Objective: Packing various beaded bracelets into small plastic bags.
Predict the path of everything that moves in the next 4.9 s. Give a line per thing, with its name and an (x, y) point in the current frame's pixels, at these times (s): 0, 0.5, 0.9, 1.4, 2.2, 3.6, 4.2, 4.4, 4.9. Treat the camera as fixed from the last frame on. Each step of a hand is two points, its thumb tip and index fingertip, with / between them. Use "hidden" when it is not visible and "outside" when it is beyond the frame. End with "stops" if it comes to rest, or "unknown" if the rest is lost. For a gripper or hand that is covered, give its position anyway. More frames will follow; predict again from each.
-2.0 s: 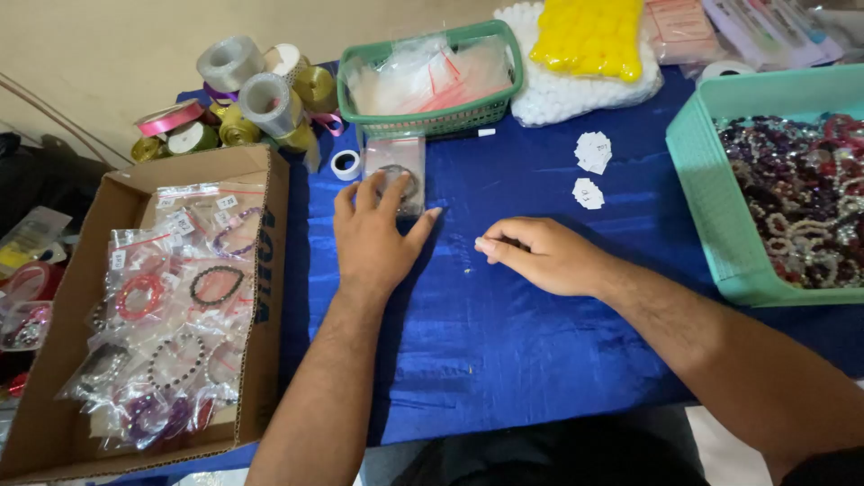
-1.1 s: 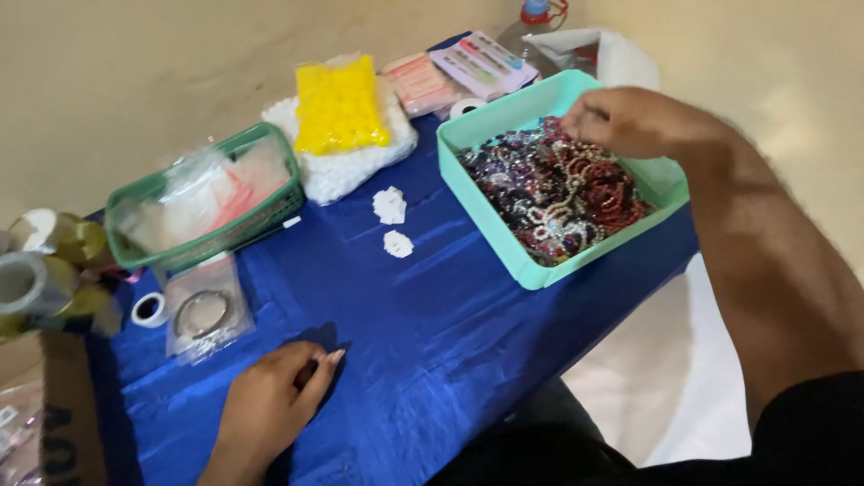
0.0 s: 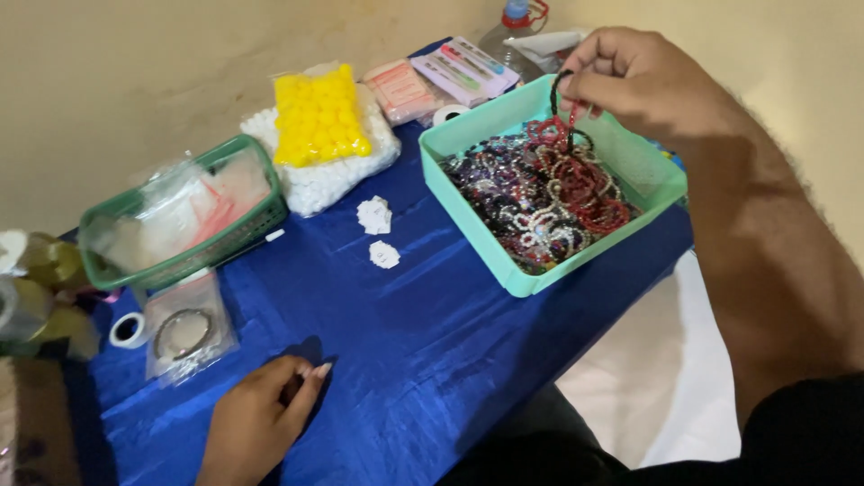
red and black beaded strand: (567, 119) (395, 253) (282, 342) (325, 354) (327, 355) (307, 361) (313, 346) (307, 314) (310, 361)
left hand: (323, 374)/(307, 376) (316, 371)/(292, 345) (285, 366)/(291, 356) (278, 352)/(272, 364) (305, 386)/(289, 370) (297, 379)/(289, 370) (295, 355)/(300, 357) (320, 367)/(323, 369) (296, 375)/(299, 375)
right hand: (568, 85)/(566, 84) (307, 172)/(341, 202) (152, 314)/(174, 353) (293, 240)/(305, 285) (333, 345)/(280, 292) (308, 345)/(277, 310) (323, 317)/(288, 327) (320, 293)/(272, 265) (322, 379)/(324, 362)

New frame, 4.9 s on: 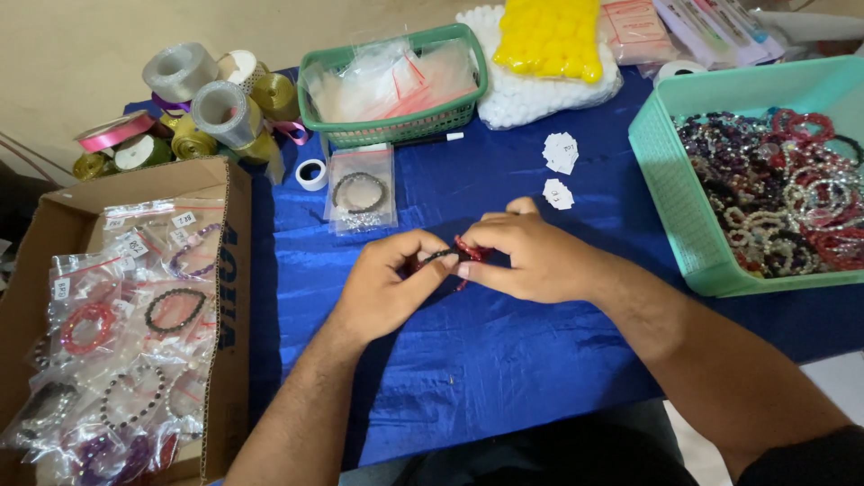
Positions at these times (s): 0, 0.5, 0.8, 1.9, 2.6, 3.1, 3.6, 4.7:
red and black beaded strand: (462, 255) (474, 241) (487, 221) (483, 225) (461, 230) (466, 232) (461, 241) (457, 246)
left hand: (449, 262)/(449, 264) (441, 260)/(448, 260) (460, 264)/(461, 262) (469, 274)/(456, 273) (437, 249)/(436, 233) (444, 242)/(430, 225) (443, 256)/(465, 223) (449, 244)/(433, 221)
right hand: (466, 276)/(469, 262) (495, 243)/(470, 255) (505, 221)/(470, 214) (519, 209)/(473, 208) (462, 256)/(447, 240) (460, 257)/(437, 239) (467, 249)/(442, 247) (466, 246)/(460, 238)

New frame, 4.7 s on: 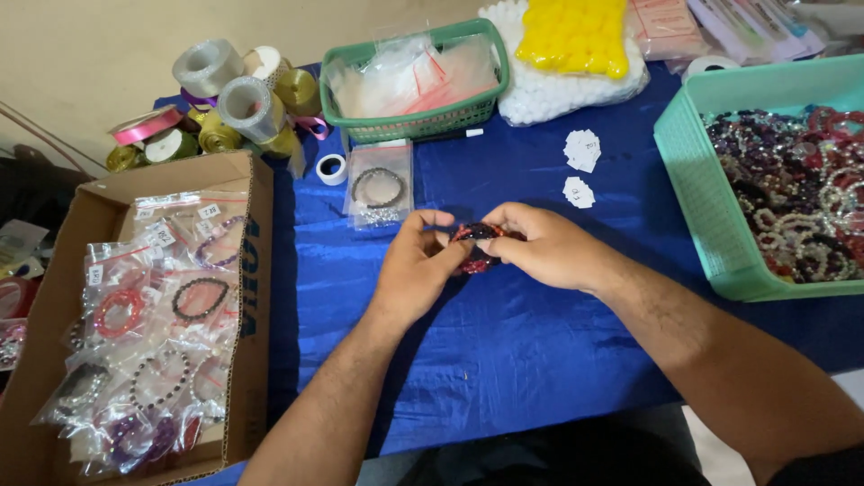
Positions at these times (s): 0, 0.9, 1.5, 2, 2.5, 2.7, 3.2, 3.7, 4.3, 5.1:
red and black beaded strand: (475, 247) (484, 256) (491, 245) (491, 245) (491, 245) (491, 245) (491, 245) (491, 245) (505, 208) (523, 188)
small clear zip bag: hidden hidden hidden hidden (465, 82) (477, 176) (457, 258) (436, 253) (436, 268) (459, 271)
left hand: (467, 244)/(452, 221) (470, 239)/(460, 249) (422, 103)/(410, 89) (426, 90)/(426, 90) (446, 65)/(448, 81) (459, 130)/(468, 152) (465, 220)/(462, 215) (442, 221)/(441, 216) (453, 244)/(452, 246) (470, 250)/(483, 231)
right hand: (485, 247)/(478, 239) (503, 231)/(505, 214) (507, 200)/(509, 202) (503, 203)/(504, 206) (513, 184)/(517, 181) (532, 167)/(525, 174) (489, 224)/(492, 232) (496, 287)/(477, 226) (497, 211)/(497, 206) (527, 176)/(509, 170)

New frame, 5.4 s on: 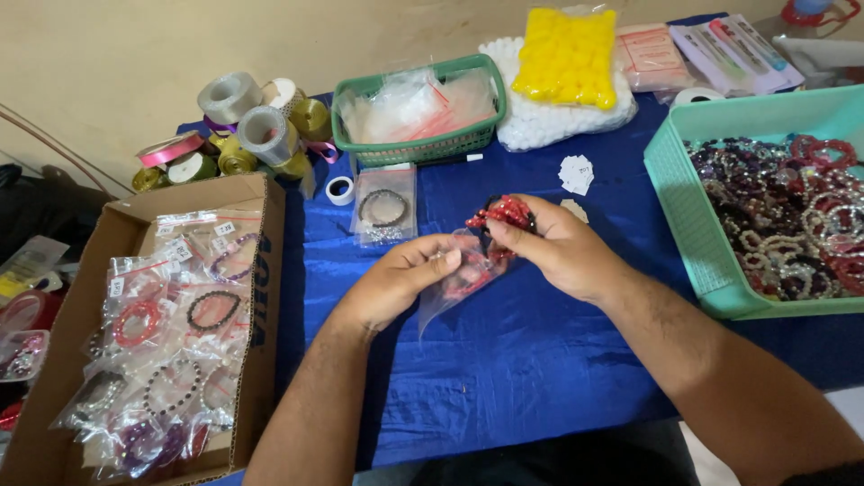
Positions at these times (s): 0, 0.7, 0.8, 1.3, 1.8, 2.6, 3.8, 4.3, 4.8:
red and black beaded strand: (497, 229) (482, 258) (483, 256) (487, 253) (483, 258) (487, 255) (478, 270) (475, 248) (476, 258)
small clear zip bag: (455, 281) (449, 284) (450, 285) (447, 285) (439, 286) (436, 280) (452, 294) (457, 280) (469, 289)
left hand: (456, 255)/(477, 246) (448, 244)/(477, 260) (450, 244)/(475, 262) (440, 233)/(474, 267) (435, 235)/(474, 266) (429, 230)/(473, 258) (476, 273)/(483, 270) (467, 255)/(471, 246) (479, 269)/(478, 240)
right hand: (496, 227)/(484, 228) (500, 264)/(473, 238) (505, 264)/(471, 241) (511, 263)/(471, 236) (507, 263)/(467, 235) (515, 262)/(472, 235) (508, 276)/(468, 227) (509, 230)/(503, 231) (496, 239)/(488, 217)

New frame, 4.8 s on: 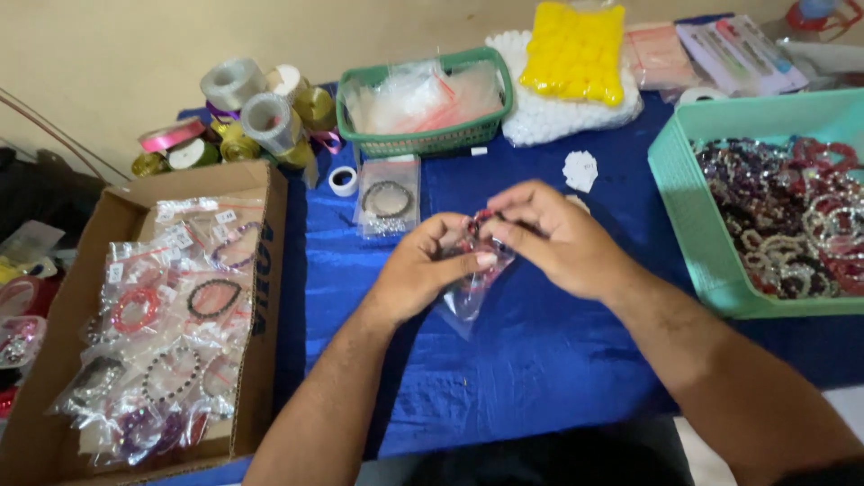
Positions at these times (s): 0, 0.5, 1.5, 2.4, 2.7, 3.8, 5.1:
red and black beaded strand: (479, 250) (479, 267) (482, 287) (483, 300) (486, 302) (496, 298) (445, 213)
small clear zip bag: (473, 281) (475, 255) (481, 262) (484, 281) (486, 283) (494, 273) (447, 197)
left hand: (483, 260)/(482, 231) (475, 245)/(470, 213) (449, 224)/(468, 233) (464, 240)/(474, 243) (465, 240)/(478, 245) (463, 236)/(475, 245) (399, 226)/(391, 200)
right hand: (501, 230)/(493, 208) (493, 241)/(494, 208) (500, 223)/(499, 229) (483, 242)/(479, 241) (483, 241)/(481, 244) (509, 228)/(509, 234) (440, 251)/(431, 186)

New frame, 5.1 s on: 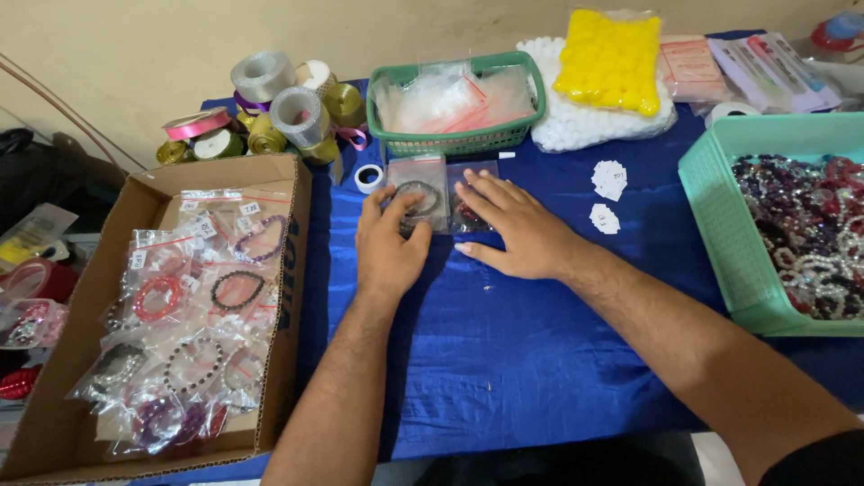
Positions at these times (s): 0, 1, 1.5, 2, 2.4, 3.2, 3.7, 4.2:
red and black beaded strand: (471, 213) (475, 207) (489, 199) stops
small clear zip bag: (474, 197) (476, 194) (492, 188) stops
black beaded bracelet: hidden hidden hidden hidden hidden (628, 229) (520, 292) (534, 286)
left hand: (424, 223)/(417, 198) (447, 228)/(418, 184) (503, 261)/(500, 251) (499, 275)/(494, 267) (499, 281)/(495, 272) (529, 283)/(530, 246) (503, 314)/(485, 283) (480, 146)/(461, 148)
right hand: (464, 251)/(459, 185) (475, 238)/(478, 193) (614, 162)/(629, 122) (819, 226)/(808, 213) (757, 233)/(775, 228) (651, 211)/(647, 205) (532, 281)/(549, 277) (532, 253)/(545, 255)

